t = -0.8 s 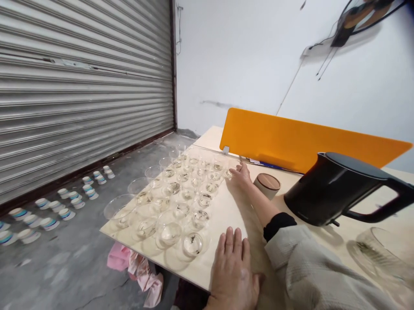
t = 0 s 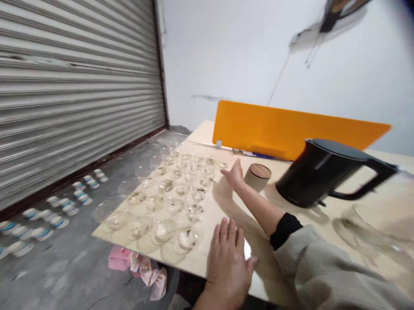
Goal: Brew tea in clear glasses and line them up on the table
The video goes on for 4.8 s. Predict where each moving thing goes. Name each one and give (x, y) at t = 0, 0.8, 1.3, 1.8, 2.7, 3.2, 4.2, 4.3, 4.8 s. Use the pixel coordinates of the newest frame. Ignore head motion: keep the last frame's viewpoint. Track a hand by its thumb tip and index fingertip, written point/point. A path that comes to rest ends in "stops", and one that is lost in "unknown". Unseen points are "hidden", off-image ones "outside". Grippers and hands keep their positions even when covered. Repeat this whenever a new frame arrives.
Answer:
clear plastic cup: hidden outside outside outside (281, 228) (265, 217) (269, 217) stops
beige ceramic tea canister: (257, 178) (257, 178) (257, 178) (257, 178) (257, 178) (257, 178) (256, 180) (262, 180) (321, 257)
round wooden lid: (260, 171) (260, 171) (260, 171) (260, 171) (260, 171) (260, 171) (260, 171) (266, 172) (332, 251)
left hand: (255, 257)/(240, 227) (249, 262)/(242, 236) (248, 261)/(240, 235) (247, 262)/(240, 238) (250, 259)/(243, 233) (252, 258)/(244, 232) (253, 257)/(245, 231) (253, 258)/(245, 231) (264, 266)/(252, 229)
right hand: (218, 168)/(234, 154) outside outside outside (289, 231)/(283, 238) (267, 223)/(264, 227) (252, 177)/(264, 162) (258, 176)/(271, 161) (317, 261)/(332, 224)

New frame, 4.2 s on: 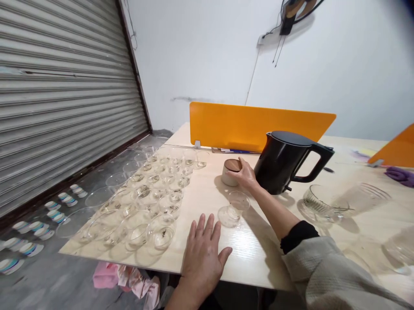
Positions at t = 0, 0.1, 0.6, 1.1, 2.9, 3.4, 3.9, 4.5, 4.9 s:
beige ceramic tea canister: (231, 174) (235, 174) (276, 233) (247, 246) stops
round wooden lid: (234, 165) (238, 165) (282, 225) (252, 238) (284, 237) stops
long golden spoon: (336, 208) (336, 208) (336, 208) (336, 208) (335, 208) (325, 223) (275, 259) (272, 239) (270, 248)
left hand: (227, 245)/(220, 222) (227, 246)/(220, 223) (234, 250)/(223, 219) (261, 272)/(234, 217) (258, 271)/(238, 223) stops
right hand: (227, 171)/(237, 156) (231, 170)/(243, 155) (273, 237)/(285, 204) (242, 258)/(254, 215) (336, 203)/(337, 209) (370, 244)/(361, 232) (291, 262)/(279, 266) (289, 236)/(282, 241) (289, 242)/(284, 249)

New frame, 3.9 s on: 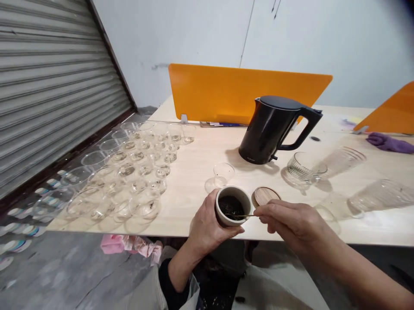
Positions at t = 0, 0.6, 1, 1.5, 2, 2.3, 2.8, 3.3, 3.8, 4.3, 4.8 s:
round wooden lid: (267, 198) (267, 198) (267, 198) (267, 198) (267, 198) (267, 198) (267, 198) (267, 198) (265, 200) (246, 206) (230, 212)
long golden spoon: (251, 215) (251, 200) (248, 207) (252, 191) (243, 170) (245, 166) (324, 162) (319, 172) stops
left hand: (240, 228)/(222, 190) (242, 228)/(221, 189) (241, 228)/(222, 190) (241, 228)/(222, 190) (242, 229)/(222, 189) (241, 228)/(222, 189) (239, 226)/(222, 191) (238, 226)/(222, 191) (241, 229)/(222, 191) (241, 231)/(223, 193) (231, 220)/(221, 194)
right hand: (266, 217)/(256, 221) (268, 196)/(262, 201) (266, 200)/(262, 207) (275, 184)/(272, 188) (261, 171)/(254, 170) (263, 167)/(256, 166) (345, 165)/(336, 164) (325, 166)/(331, 165) (259, 206)/(260, 187) (239, 218)/(238, 184) (223, 227)/(218, 192)

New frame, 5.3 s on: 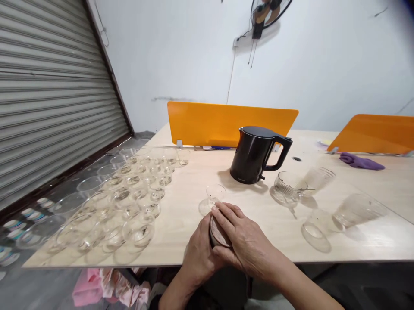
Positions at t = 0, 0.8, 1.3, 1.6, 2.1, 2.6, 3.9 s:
clear plastic cup: (215, 195) (215, 195) (215, 195) (215, 195) (215, 195) (216, 197) (224, 201)
beige ceramic tea canister: (220, 232) (247, 212) (220, 164) (215, 167) stops
round wooden lid: (222, 229) (253, 204) (222, 155) (217, 159) stops
left hand: (230, 247)/(215, 213) (235, 255)/(219, 213) (231, 244)/(221, 218) (231, 245)/(221, 218) (214, 222)/(206, 202) unknown
right hand: (216, 248)/(209, 211) (246, 218)/(256, 186) (217, 164)/(227, 147) (212, 167)/(221, 152) (219, 171)/(226, 155) (232, 201)/(224, 201) (274, 145)/(278, 151)

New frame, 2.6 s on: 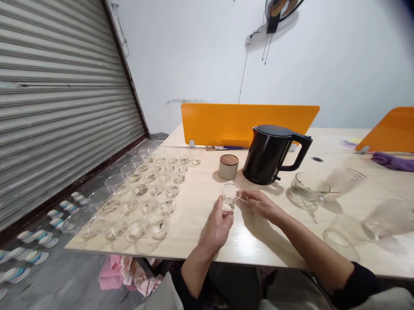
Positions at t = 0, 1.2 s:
clear plastic cup: (230, 196) (238, 201)
right hand: (245, 202)/(237, 201) (291, 144)/(296, 150)

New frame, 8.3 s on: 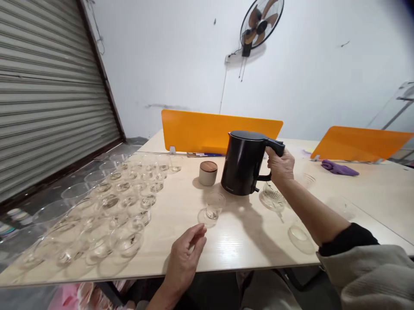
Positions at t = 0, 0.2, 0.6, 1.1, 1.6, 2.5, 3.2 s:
left hand: (203, 237)/(204, 226) (206, 237)/(207, 227) (206, 237)/(208, 228) (199, 222)/(196, 209) (209, 220)/(203, 199) (201, 222)/(197, 204) (210, 225)/(197, 207)
right hand: (265, 146)/(270, 149) (259, 147)/(263, 149) (259, 147)/(264, 150) (253, 170)/(261, 157) (213, 213)/(214, 196) (226, 216)/(227, 199) (223, 219)/(225, 204)

